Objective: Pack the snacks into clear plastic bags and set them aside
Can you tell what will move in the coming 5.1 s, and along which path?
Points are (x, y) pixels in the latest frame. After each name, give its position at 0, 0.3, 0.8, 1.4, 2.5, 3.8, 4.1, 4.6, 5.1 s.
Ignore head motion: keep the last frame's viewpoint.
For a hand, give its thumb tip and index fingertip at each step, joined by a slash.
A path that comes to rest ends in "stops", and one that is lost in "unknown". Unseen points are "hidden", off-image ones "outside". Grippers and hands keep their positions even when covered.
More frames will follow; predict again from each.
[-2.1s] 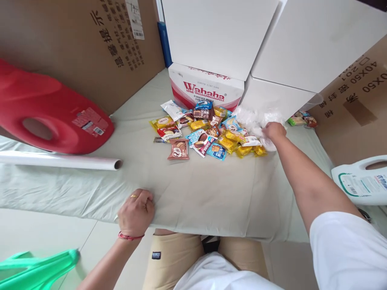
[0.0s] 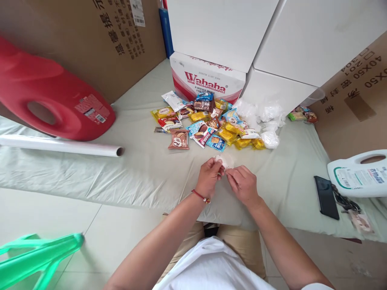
clear plastic bag: (225, 162) (224, 167) (209, 174) (207, 178) (213, 183) (214, 181) (212, 172) (212, 173) (212, 184)
left hand: (225, 158)/(222, 167) (227, 165)/(223, 171) (202, 169)/(196, 175) (202, 171)/(196, 177) (212, 182)/(213, 183) (207, 175)/(202, 178) (208, 175)/(202, 180) (205, 180)/(203, 185) (210, 185)/(207, 187)
right hand: (228, 174)/(224, 175) (230, 171)/(228, 170) (313, 137)/(308, 126) (217, 180)/(216, 184) (215, 181)/(215, 184) (237, 181)/(238, 182) (207, 192)/(204, 190) (212, 188)/(210, 189) (220, 182)/(219, 186)

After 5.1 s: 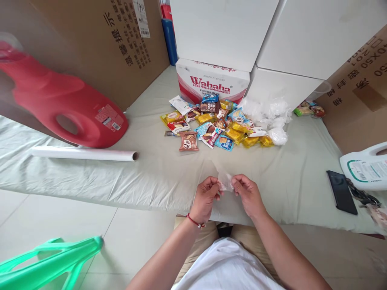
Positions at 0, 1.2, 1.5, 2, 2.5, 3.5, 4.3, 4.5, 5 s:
clear plastic bag: (225, 181) (236, 174) (239, 174) (236, 172) (233, 175) (229, 186) (232, 183) (228, 183) (232, 179)
left hand: (223, 183)/(220, 185) (224, 193)/(231, 190) (224, 199)/(233, 186) (227, 183)/(231, 184) (218, 177)/(217, 179) (200, 166)/(195, 168) (213, 157)/(208, 160) (213, 159)/(208, 162) (214, 164)/(207, 163)
right hand: (232, 179)/(232, 183) (243, 171)/(245, 175) (245, 172)/(248, 176) (256, 170)/(249, 171) (241, 179)/(245, 173) (245, 181)/(246, 179) (254, 164)/(248, 167) (250, 159)/(239, 165) (249, 167)/(248, 167)

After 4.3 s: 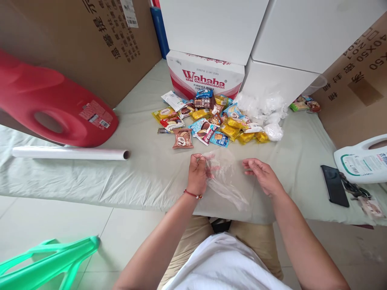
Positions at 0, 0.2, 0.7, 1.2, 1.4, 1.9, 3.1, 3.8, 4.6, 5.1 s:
clear plastic bag: (227, 180) (222, 181) (226, 177) (232, 167) (233, 166) (229, 163) (210, 215) (214, 179) (220, 174) (219, 178)
left hand: (207, 154)/(202, 159) (206, 157)/(202, 160) (208, 162)/(202, 162) (229, 170)/(229, 171) (217, 166)/(214, 169) (179, 158)/(178, 164) (163, 211)/(159, 214) (180, 151)/(180, 149) (186, 148)/(184, 146) (183, 147)/(179, 143)
right hand: (248, 162)/(243, 164) (244, 156)/(234, 163) (243, 164)/(243, 164) (234, 174)/(231, 171) (245, 171)/(242, 169) (279, 166)/(276, 162) (240, 191)/(239, 192) (231, 163)/(241, 150) (205, 193)/(201, 180) (190, 222)/(183, 204)

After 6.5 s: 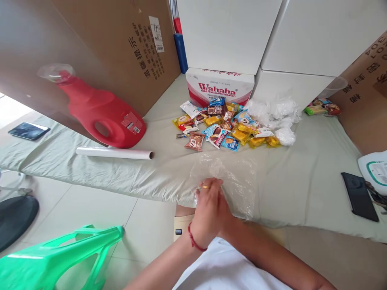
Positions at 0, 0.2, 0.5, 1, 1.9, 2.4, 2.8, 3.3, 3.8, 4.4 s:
white, blue and maroon cookie packet: (218, 136) (218, 136) (218, 136) (218, 136) (218, 136) (218, 136) (218, 136) (214, 129) (208, 128) (208, 128)
left hand: (214, 192)/(220, 180) (211, 183)/(212, 174) (202, 180)/(204, 172) (207, 177)/(210, 165) (201, 165)/(203, 156) (208, 166)/(206, 156) (206, 166)/(205, 154) (206, 166)/(205, 154) (202, 167)/(204, 151) (201, 167)/(205, 151)

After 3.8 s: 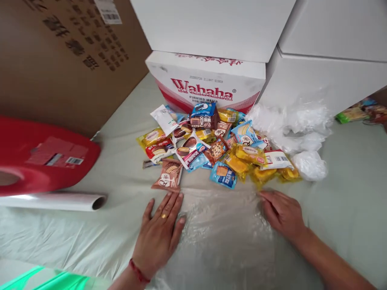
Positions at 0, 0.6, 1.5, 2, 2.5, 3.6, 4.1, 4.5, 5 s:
dark blue snack packet: (204, 110) (204, 110) (204, 110) (204, 110) (204, 110) (204, 110) (202, 114) (231, 97) (203, 236)
red and white snack packet: (160, 150) (160, 150) (160, 150) (160, 150) (159, 151) (202, 171) stops
white, blue and maroon cookie packet: (192, 150) (192, 150) (192, 150) (208, 154) (224, 143) stops
long white snack packet: (164, 120) (164, 120) (164, 120) (164, 120) (164, 120) (161, 122) (186, 144) stops
yellow snack packet: (152, 138) (152, 138) (152, 138) (152, 138) (152, 138) (149, 149) (175, 160) stops
right hand: (265, 199)/(256, 194) (278, 195)/(272, 190) (222, 123)/(227, 123) (206, 162)/(202, 143) (165, 160)/(162, 144) (159, 153)/(153, 143) (202, 122)/(205, 106) (227, 103)/(232, 118) (207, 245)/(226, 252)

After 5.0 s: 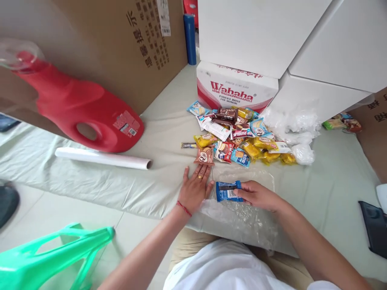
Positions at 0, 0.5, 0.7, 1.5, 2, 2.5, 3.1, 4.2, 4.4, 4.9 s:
dark blue snack packet: (229, 191) (233, 194) (237, 197) (235, 207) stops
dark brown and orange snack packet: (238, 142) (238, 142) (238, 142) (238, 142) hidden hidden (241, 178) (229, 188) (229, 190) (226, 192)
red and white snack packet: (224, 151) (224, 151) (224, 151) (230, 151) (230, 138) (224, 146) stops
right hand: (235, 192)/(246, 200) (228, 196)/(221, 183) (229, 199)/(223, 185) (225, 157)/(229, 151) (241, 146)/(237, 141) (238, 141)/(232, 139) (242, 177)/(238, 169) (232, 197)/(227, 181) (230, 199)/(227, 182) (226, 202)/(224, 185)

